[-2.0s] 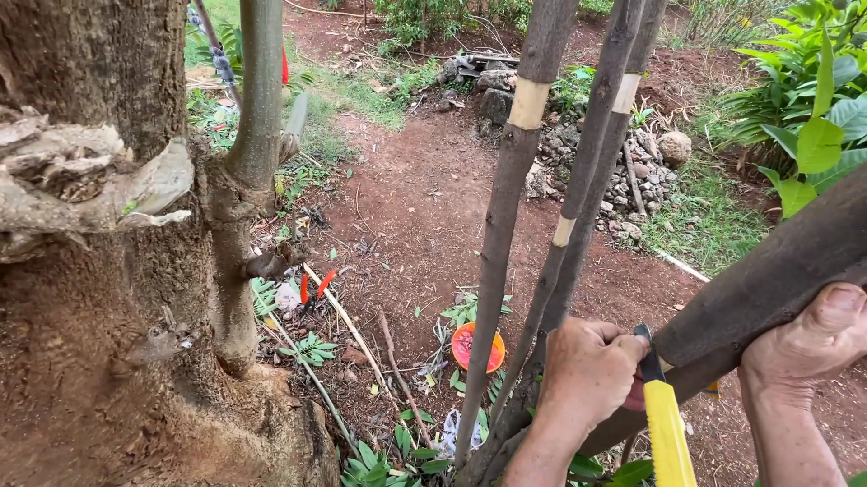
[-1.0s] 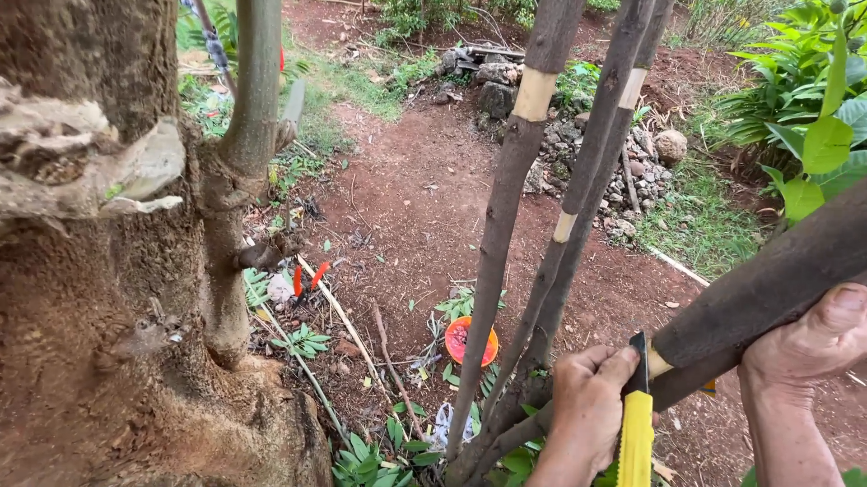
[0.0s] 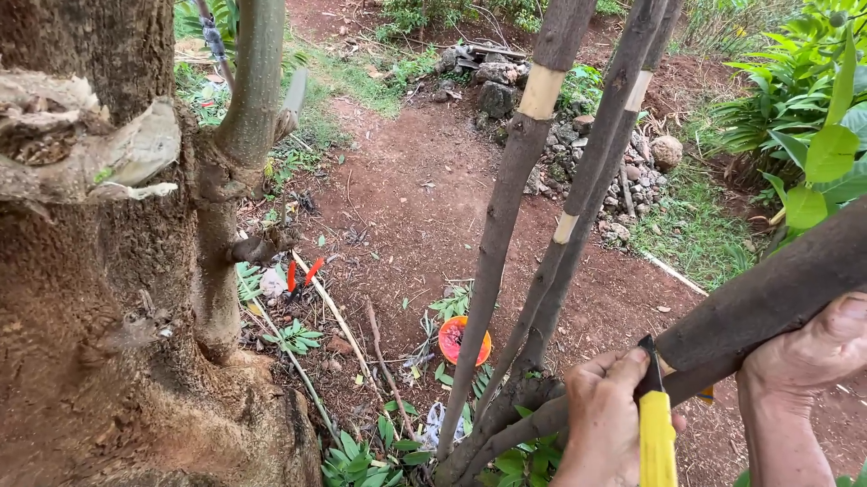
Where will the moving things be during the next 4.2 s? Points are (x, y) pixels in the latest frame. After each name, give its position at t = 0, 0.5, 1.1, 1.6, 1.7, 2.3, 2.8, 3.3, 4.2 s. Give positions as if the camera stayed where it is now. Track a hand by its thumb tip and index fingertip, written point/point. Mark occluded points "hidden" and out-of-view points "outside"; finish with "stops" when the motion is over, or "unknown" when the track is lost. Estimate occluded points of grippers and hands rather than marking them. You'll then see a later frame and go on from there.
yellow utility knife: (656, 430) (658, 427) (679, 425) (680, 426) (680, 427) (666, 426) (640, 423) (631, 424) (679, 435)
left hand: (642, 350)/(638, 364) (635, 350)/(648, 380) (636, 354)/(633, 402) (635, 354)/(635, 403) (636, 352)/(635, 404) (638, 352)/(632, 388) (641, 343)/(630, 360) (620, 348)/(613, 378) (640, 362)/(650, 401)
right hand: (856, 297)/(819, 279) (851, 295)/(800, 285) (852, 295)/(813, 287) (850, 297)/(823, 267) (847, 297)/(824, 265) (855, 301)/(835, 286) (864, 295)/(845, 286) (851, 298)/(839, 276) (861, 296)/(854, 279)

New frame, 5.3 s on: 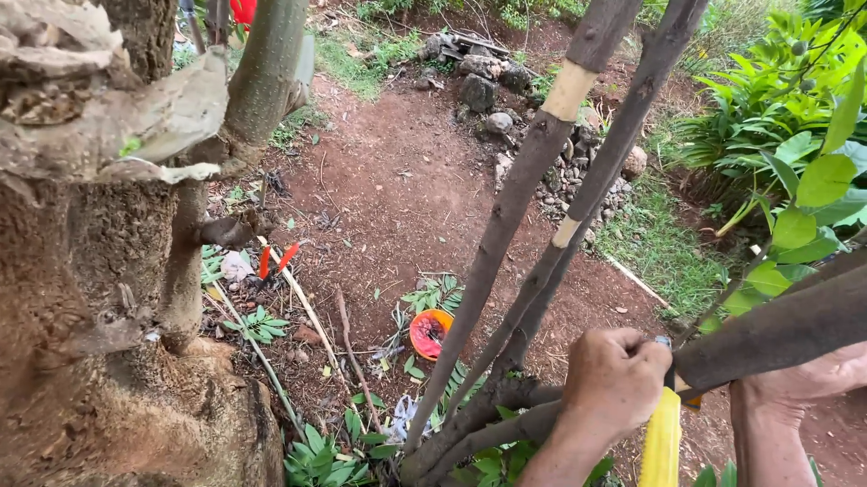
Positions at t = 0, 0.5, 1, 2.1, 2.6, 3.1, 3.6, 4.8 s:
yellow utility knife: (662, 436) (629, 436) (606, 440) (656, 475) (630, 477) (589, 461) (561, 456) hidden
left hand: (654, 357)/(648, 383) (651, 363)/(651, 373) (626, 370)/(625, 378) (619, 383)/(617, 426) (644, 363)/(639, 391) (650, 359)/(641, 387) (633, 370)/(622, 394) (658, 360)/(659, 371)
right hand: (850, 312)/(818, 305) (855, 311)/(829, 304) (855, 311)/(838, 304) (849, 319)/(853, 305) (859, 321)/(860, 306) (857, 324)/(864, 309) (857, 323)/(864, 309) (863, 327)/(866, 312)

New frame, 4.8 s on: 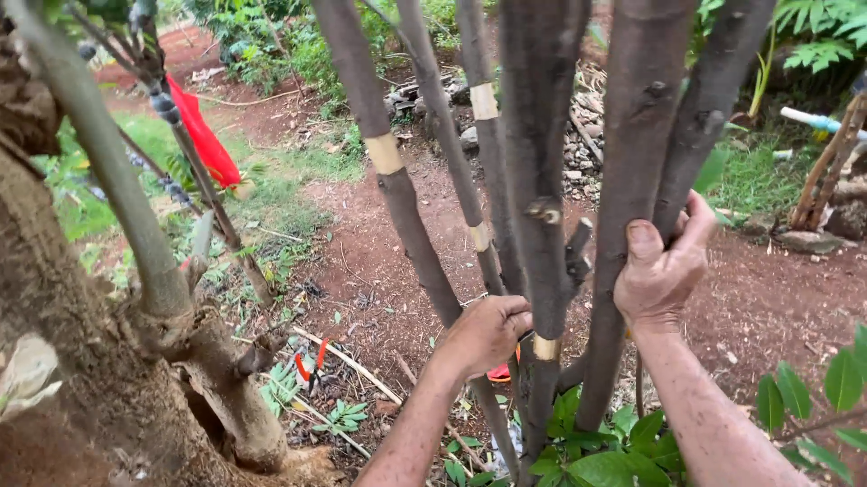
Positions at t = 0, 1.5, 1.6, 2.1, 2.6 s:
yellow utility knife: hidden (512, 348) (495, 355) (526, 443) (590, 452)
left hand: (534, 320)/(546, 327) (527, 321)/(527, 344) (506, 330)/(508, 352) (527, 340)/(533, 361) (523, 345)/(537, 370)
right hand: (641, 222)/(679, 196) (652, 223)/(703, 190) stops

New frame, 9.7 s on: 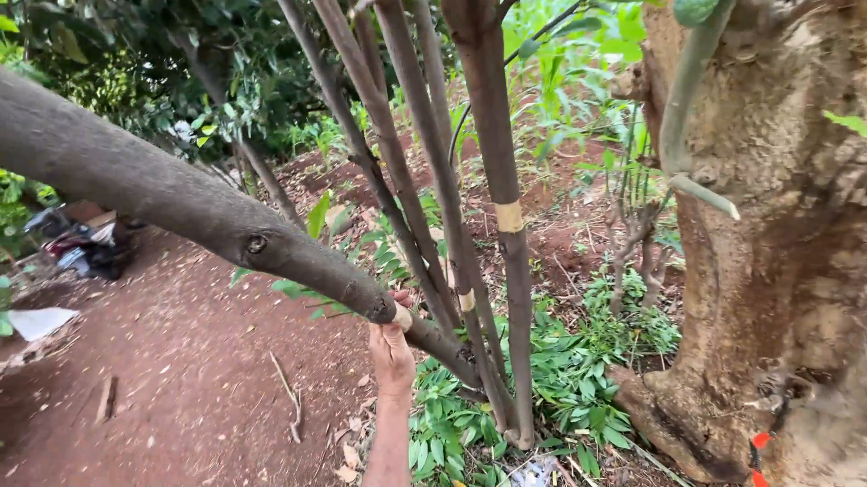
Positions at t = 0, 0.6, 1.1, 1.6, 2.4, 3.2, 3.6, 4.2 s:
yellow utility knife: hidden (632, 372) (603, 260) (609, 273) (583, 252) (634, 196) (622, 172) (641, 204)
left hand: (390, 321)/(396, 292) (426, 322)/(412, 301) (396, 291)/(380, 290) (385, 301)/(371, 301) (367, 319)/(355, 317) (387, 306)/(372, 307) (391, 307)/(379, 308) (399, 299)/(392, 301)

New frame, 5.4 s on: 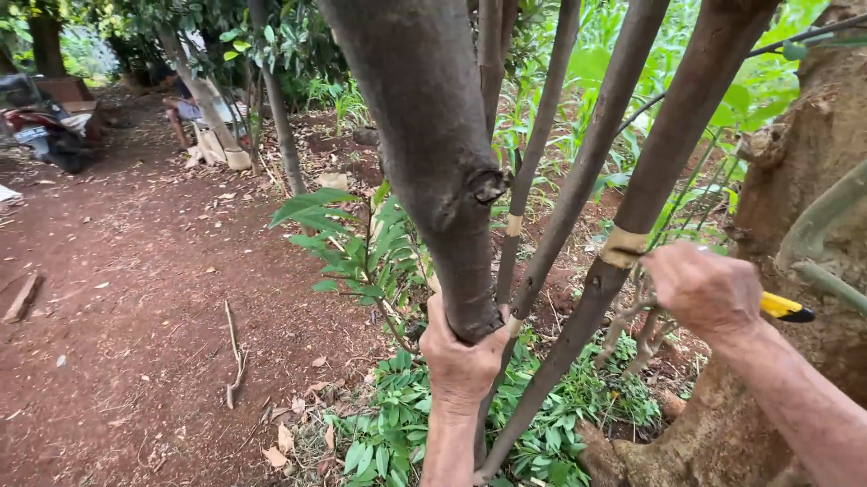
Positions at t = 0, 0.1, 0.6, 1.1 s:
yellow utility knife: (769, 303) (786, 287) (790, 270) (769, 247)
left hand: (514, 316)/(470, 294) (508, 311)/(470, 299) (493, 306)/(470, 297) (474, 307)/(454, 299)
right hand: (643, 257)/(664, 267) (666, 231)/(681, 249) (682, 250)/(682, 239) (666, 234)/(665, 233)

